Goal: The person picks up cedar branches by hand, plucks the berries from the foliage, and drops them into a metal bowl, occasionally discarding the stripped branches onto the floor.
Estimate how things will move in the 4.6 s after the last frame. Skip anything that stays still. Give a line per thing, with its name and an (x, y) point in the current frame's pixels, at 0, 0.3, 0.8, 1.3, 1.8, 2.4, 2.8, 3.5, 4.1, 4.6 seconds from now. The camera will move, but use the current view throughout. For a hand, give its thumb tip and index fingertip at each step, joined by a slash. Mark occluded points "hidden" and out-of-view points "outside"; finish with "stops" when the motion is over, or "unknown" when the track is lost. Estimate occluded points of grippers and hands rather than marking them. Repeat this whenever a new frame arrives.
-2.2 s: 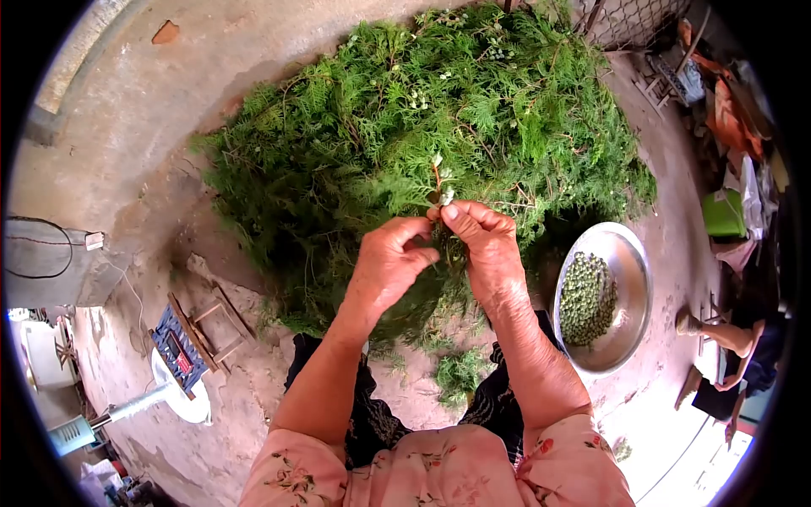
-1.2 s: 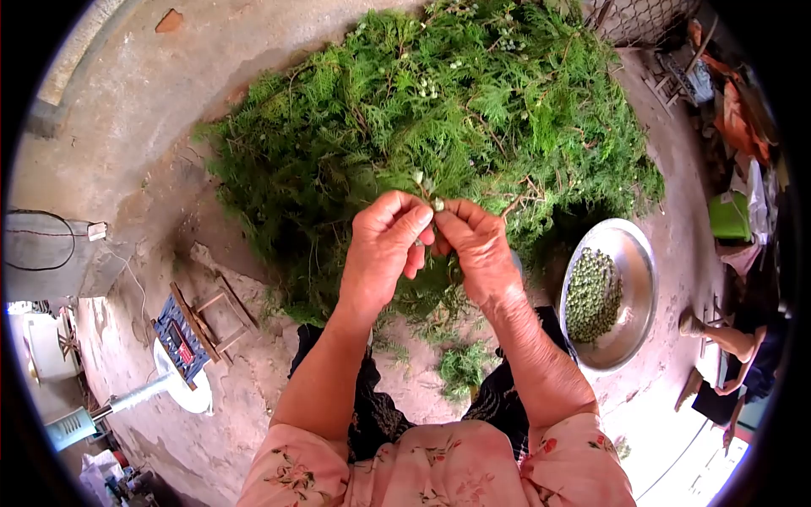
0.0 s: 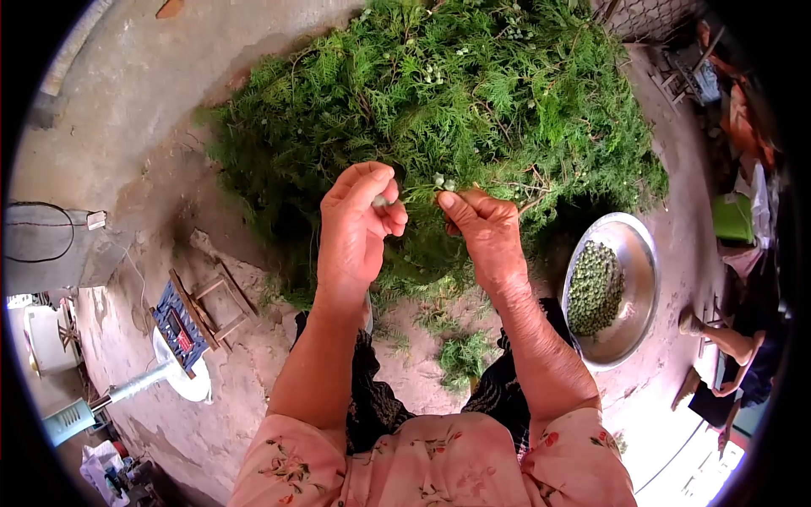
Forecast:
leafy cedar branch: (431, 238) (419, 249) (432, 251) (424, 253) (428, 260) (451, 243) (471, 228) (455, 210) (426, 193) (422, 200)
handful of green cedar berries: (380, 203) (382, 203) (385, 204) (389, 205) (383, 211) (376, 220) hidden hidden hidden hidden
left hand: (381, 173)/(387, 169) (416, 182)/(417, 190) (425, 195)/(433, 199) (387, 183)/(397, 178) (441, 204)/(438, 206) (377, 174)/(384, 193) (439, 260)/(434, 242) (424, 252)/(434, 233) (419, 204)/(414, 171) (429, 210)/(431, 187)
right hand: (442, 199)/(454, 224) (432, 216)/(442, 223) (440, 205)/(437, 204) (435, 214)/(439, 226) (433, 225)/(442, 234) (511, 164)/(501, 169) (543, 148)/(534, 152) (564, 157)/(557, 150) (440, 218)/(438, 222) (449, 229)/(440, 200)

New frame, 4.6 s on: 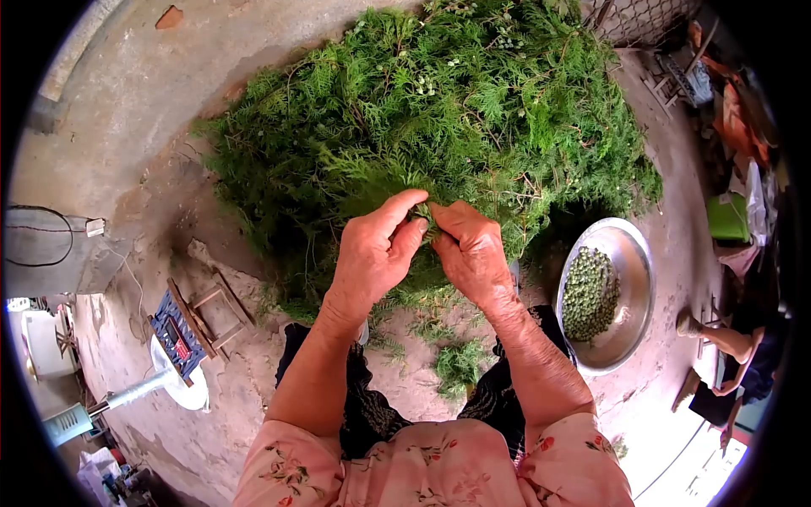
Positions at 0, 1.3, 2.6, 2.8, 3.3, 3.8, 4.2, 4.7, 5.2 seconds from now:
leafy cedar branch: (412, 209) (420, 208) (454, 203) (453, 200) (467, 195) (444, 193) (446, 197) (471, 217) (464, 226)
handful of green cedar berries: hidden hidden (350, 232) (351, 240) hidden hidden hidden (443, 251) (640, 322)
left hand: (418, 219)/(420, 197) (390, 201)/(392, 193) (339, 187)/(360, 196) (346, 186)/(366, 193) (434, 218)/(434, 213) (452, 227)/(445, 230) (445, 230)/(445, 236) (451, 216)/(465, 218) (669, 298)/(630, 296)
right hand: (439, 237)/(429, 209) (436, 216)/(429, 198) (496, 178)/(467, 215) (492, 192)/(453, 189) (494, 197)/(481, 186) (448, 200)/(451, 198) (448, 203)/(453, 200) (484, 214)/(468, 213) (462, 227)/(463, 226)

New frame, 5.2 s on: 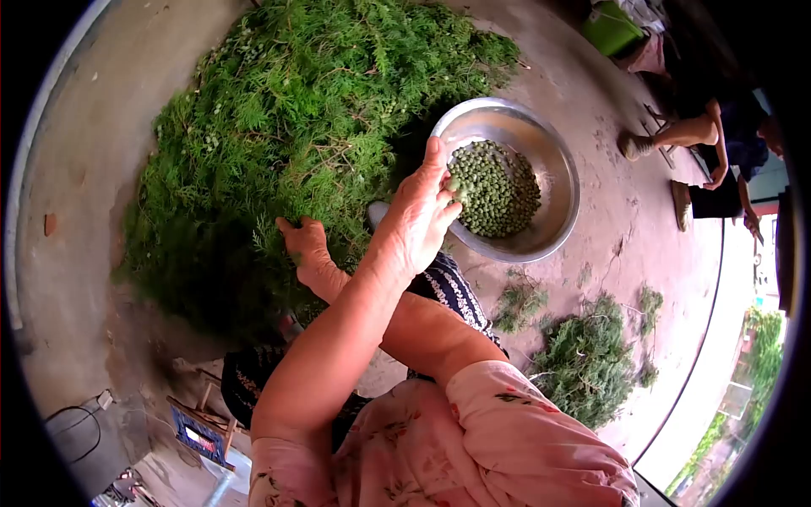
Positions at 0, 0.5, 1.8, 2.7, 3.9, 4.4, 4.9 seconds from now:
leafy cedar branch: (285, 222) (282, 221) (228, 380) (264, 385) (327, 399) (284, 401) (323, 372)
left hand: (431, 142)/(445, 170) (253, 292)/(271, 275) (265, 380)/(262, 356) (290, 412)/(289, 381) (300, 424)/(293, 401) (280, 407)/(271, 380) (312, 404)/(313, 405)
right hand: (280, 225)/(288, 222) (301, 196)/(297, 206) (271, 348)/(262, 348) (298, 448)/(272, 429) (326, 322)/(322, 319) (329, 412)/(306, 409) (354, 355)/(348, 349)

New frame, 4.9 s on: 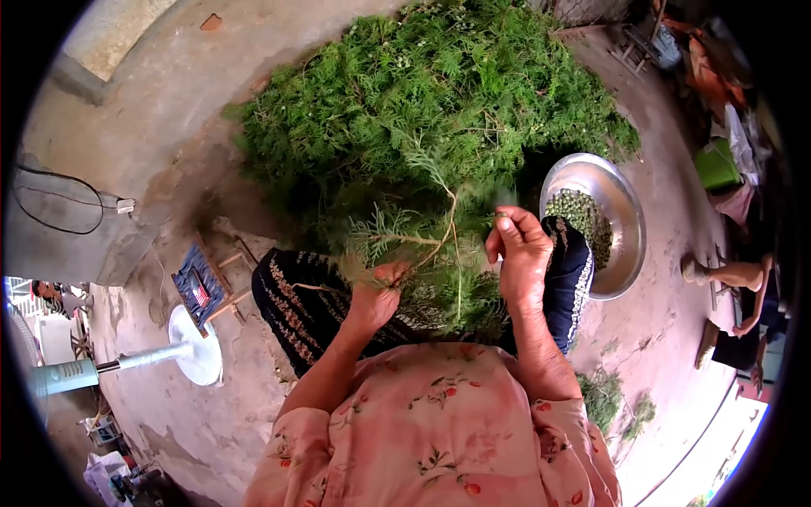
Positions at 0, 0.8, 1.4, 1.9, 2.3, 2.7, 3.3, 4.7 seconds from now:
leafy cedar branch: (424, 253) (412, 247) (416, 249) (412, 243) (409, 247) (422, 248) (377, 218) (399, 222)
left hand: (392, 277)/(390, 281) (391, 286)/(395, 273) (400, 274)/(398, 258) (403, 254)/(394, 264) (419, 267)/(409, 258) (410, 255)/(405, 257) (365, 243)/(373, 240) (408, 232)/(404, 235)
right hand: (495, 224)/(493, 217) (456, 254)/(455, 244) (454, 270)/(447, 263) (450, 243)/(453, 226) (424, 240)/(424, 239) (519, 190)/(517, 193) (611, 214)/(604, 210) (421, 259)/(422, 249)

